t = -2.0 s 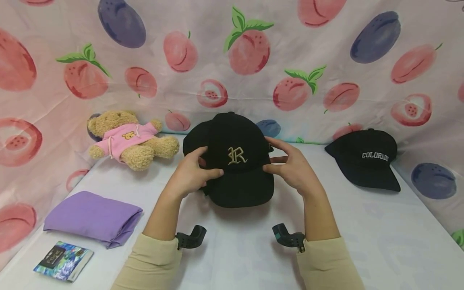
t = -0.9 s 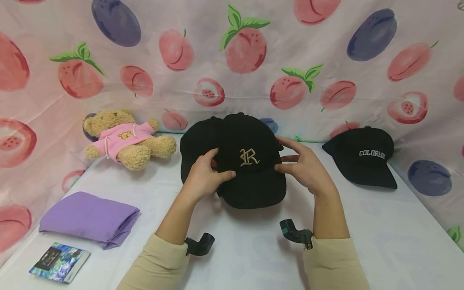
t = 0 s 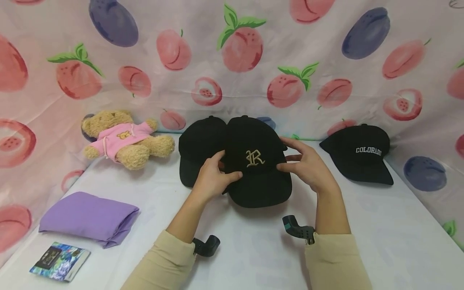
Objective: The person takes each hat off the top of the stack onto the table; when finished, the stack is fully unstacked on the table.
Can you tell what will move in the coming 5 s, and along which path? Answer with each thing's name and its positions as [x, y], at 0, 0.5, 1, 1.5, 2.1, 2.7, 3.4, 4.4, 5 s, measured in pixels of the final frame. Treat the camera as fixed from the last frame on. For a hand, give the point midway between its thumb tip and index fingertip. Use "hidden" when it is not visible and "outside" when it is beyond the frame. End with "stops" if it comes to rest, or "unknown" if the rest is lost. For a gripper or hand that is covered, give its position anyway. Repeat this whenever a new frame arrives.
black cap with gold R: [256, 161] [261, 162] [267, 161] [271, 160] [275, 161] [281, 162] [286, 159] [292, 157] [297, 155]
left hand: [234, 161] [239, 161] [245, 160] [251, 159] [256, 158] [263, 158] [268, 157] [275, 155] [280, 153]
right hand: [279, 151] [285, 153] [289, 155] [293, 154] [297, 155] [303, 156] [308, 155] [314, 154] [319, 154]

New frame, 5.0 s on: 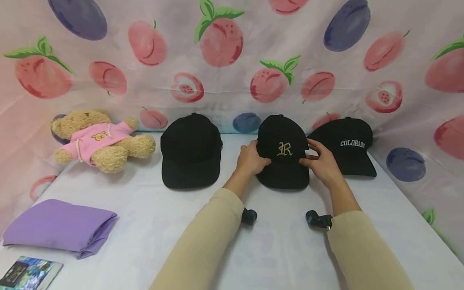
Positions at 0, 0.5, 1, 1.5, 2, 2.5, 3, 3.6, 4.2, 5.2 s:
black cap with gold R: [283, 151] [286, 150] [288, 146] [291, 144] [292, 142] [293, 141] stops
left hand: [265, 149] [268, 147] [271, 145] [273, 142] [275, 141] [277, 142] [277, 142] [278, 142] [280, 142] [278, 136]
right hand: [304, 149] [307, 147] [309, 144] [311, 142] [313, 140] [314, 140] [315, 140] [316, 139] [319, 132] [319, 133]

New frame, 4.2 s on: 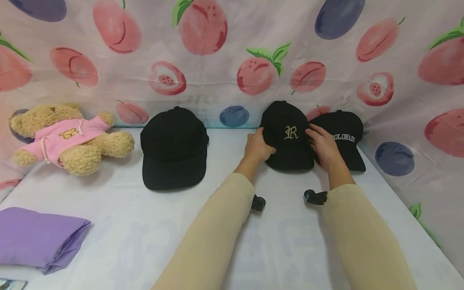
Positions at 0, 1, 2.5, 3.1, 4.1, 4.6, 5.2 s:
left hand: [269, 138] [267, 131] [247, 132] [234, 132] [212, 132] [193, 133] [165, 133]
right hand: [309, 126] [310, 128] [275, 123] [258, 125] [234, 128] [219, 129] [207, 133]

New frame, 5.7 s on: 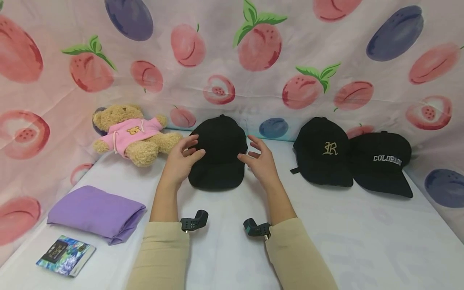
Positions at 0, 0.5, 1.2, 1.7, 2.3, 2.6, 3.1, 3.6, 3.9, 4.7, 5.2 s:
plain black cap: [218, 153] [217, 153] [217, 153] [217, 153] [218, 148] [220, 145] [228, 142] [237, 139] [243, 140] [259, 143] [266, 146]
left hand: [202, 143] [196, 152] [199, 157] [200, 154] [201, 149] [203, 146] [210, 144] [220, 142] [227, 143] [242, 144] [250, 148]
right hand: [244, 144] [242, 150] [239, 155] [238, 153] [240, 148] [243, 146] [251, 143] [261, 142] [267, 142] [281, 146] [288, 149]

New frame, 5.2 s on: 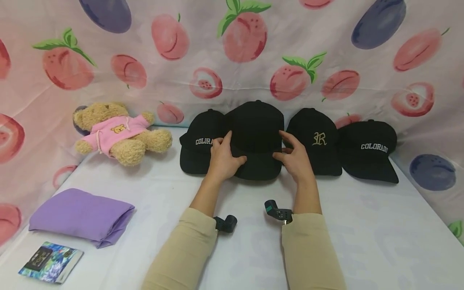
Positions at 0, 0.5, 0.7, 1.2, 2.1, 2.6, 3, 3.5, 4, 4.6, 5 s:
left hand: [240, 143] [243, 146] [244, 146] [245, 145] [248, 145] [249, 146] [248, 145] [243, 136] [233, 132] [212, 131] [199, 136]
right hand: [278, 142] [281, 144] [282, 145] [282, 144] [285, 145] [284, 144] [285, 140] [279, 130] [265, 127] [237, 135] [227, 142]

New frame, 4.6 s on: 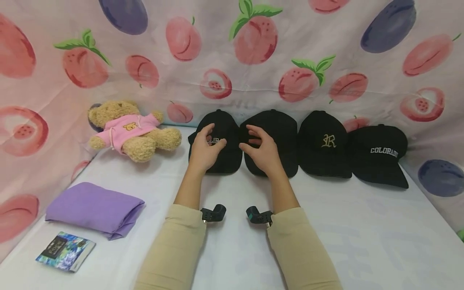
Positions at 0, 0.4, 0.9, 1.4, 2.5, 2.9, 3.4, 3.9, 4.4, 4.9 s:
left hand: [221, 131] [208, 135] [201, 143] [200, 146] [196, 151] [197, 154] [196, 149] [193, 145] [197, 142] [199, 143]
right hand: [246, 135] [235, 142] [232, 145] [230, 147] [233, 151] [232, 153] [229, 152] [227, 146] [230, 145] [232, 148]

